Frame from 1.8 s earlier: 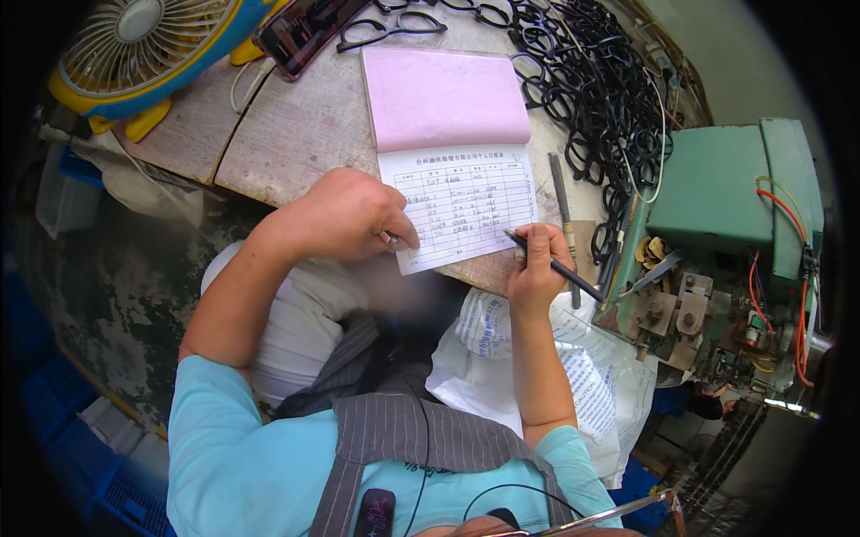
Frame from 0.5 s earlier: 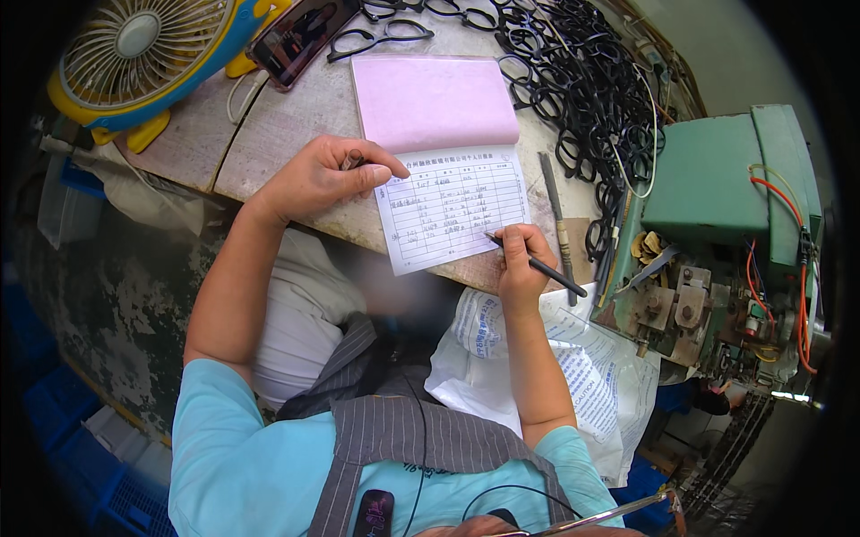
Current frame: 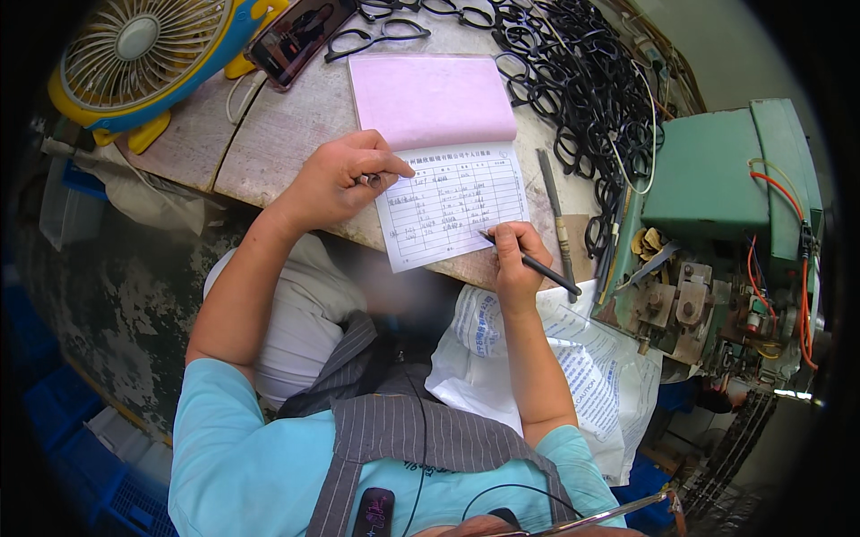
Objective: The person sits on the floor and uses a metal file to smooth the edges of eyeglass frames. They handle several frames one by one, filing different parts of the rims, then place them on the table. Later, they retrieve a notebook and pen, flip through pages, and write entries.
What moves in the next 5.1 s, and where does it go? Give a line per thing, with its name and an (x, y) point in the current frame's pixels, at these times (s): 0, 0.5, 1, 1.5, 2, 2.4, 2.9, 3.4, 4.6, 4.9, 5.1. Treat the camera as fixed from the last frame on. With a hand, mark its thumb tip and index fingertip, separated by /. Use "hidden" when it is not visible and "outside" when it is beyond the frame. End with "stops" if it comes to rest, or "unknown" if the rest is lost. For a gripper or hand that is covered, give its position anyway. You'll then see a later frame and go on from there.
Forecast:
black pen: (532, 263) (532, 263) (532, 263) (532, 262) (531, 262) (539, 243) (518, 226) (485, 206) stops
small pen cap: (367, 179) (374, 191) (374, 188) (373, 187) (373, 189) (381, 195) stops
left hand: (391, 180)/(407, 175) (381, 191)/(408, 187) stops
right hand: (498, 226)/(492, 231) (497, 228)/(493, 231) (499, 227)/(493, 231) (499, 227)/(493, 232) (497, 226)/(492, 230) (508, 211)/(498, 219) (467, 191)/(466, 195) (430, 177)/(438, 193) stops

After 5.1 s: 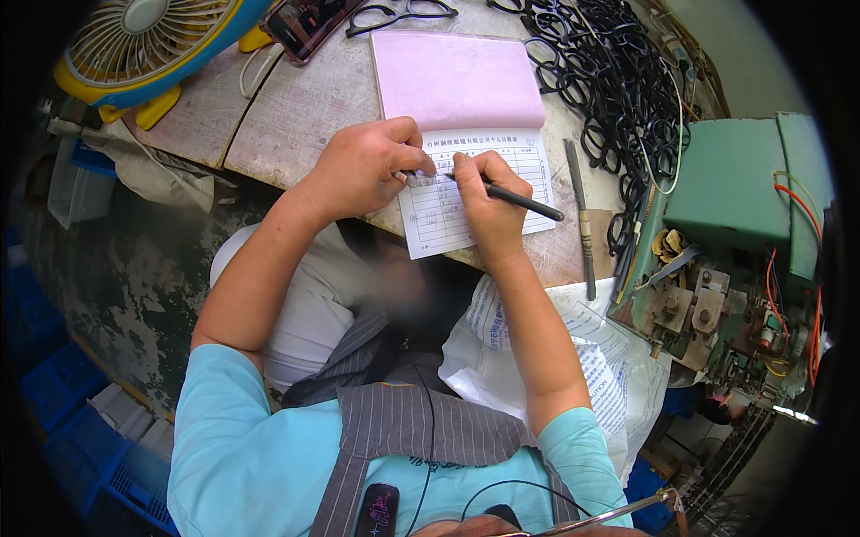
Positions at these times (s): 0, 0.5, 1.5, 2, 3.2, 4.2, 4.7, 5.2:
black pen: (507, 196) (502, 196) (491, 193) (490, 193) (506, 178) (566, 204) (559, 227) (543, 245)
left hand: (397, 172)/(429, 170) (416, 154)/(432, 135) (404, 143)/(403, 124) (343, 81)/(305, 41) (397, 165)/(410, 157) (402, 163)/(413, 150) (406, 174)/(421, 160) (407, 218)/(431, 208)
right hand: (454, 157)/(463, 177) (460, 157)/(463, 173) (457, 155)/(458, 169) (456, 156)/(456, 170) (464, 148)/(461, 161) (526, 168)/(517, 185) (523, 190)/(518, 200) (496, 212)/(499, 211)

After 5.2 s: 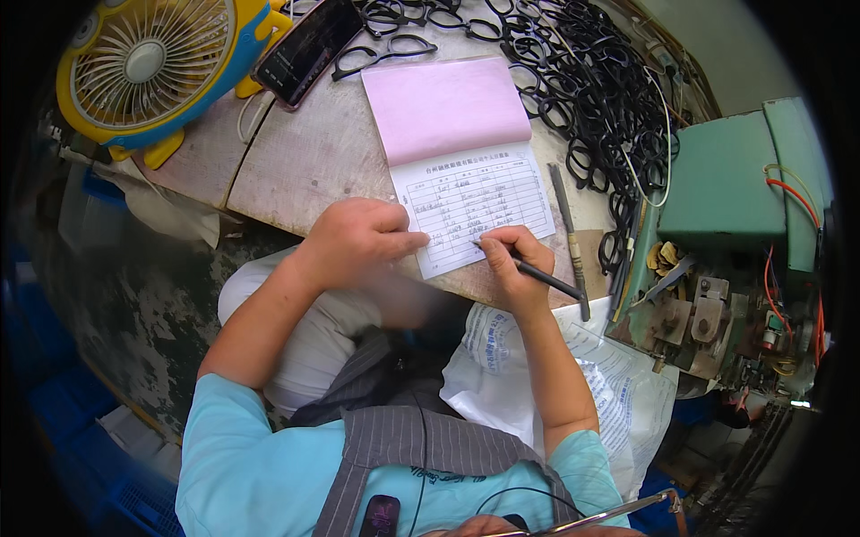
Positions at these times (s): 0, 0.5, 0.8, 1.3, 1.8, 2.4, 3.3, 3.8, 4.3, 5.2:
black pen: (529, 270) (512, 269) (510, 267) (520, 270) (517, 267) stops
left hand: (398, 251)/(420, 242) (397, 254)/(417, 248) (390, 252)/(423, 247) (405, 255)/(432, 247) (414, 261)/(436, 245) (416, 254)/(438, 245) stops
right hand: (482, 241)/(486, 240) (457, 241)/(465, 251) (458, 239)/(465, 250) (467, 238)/(466, 236) (458, 240)/(471, 251) (459, 237)/(471, 248) (461, 236)/(473, 248) (460, 240)/(472, 249) (462, 240)/(474, 249) (465, 236)/(481, 253)

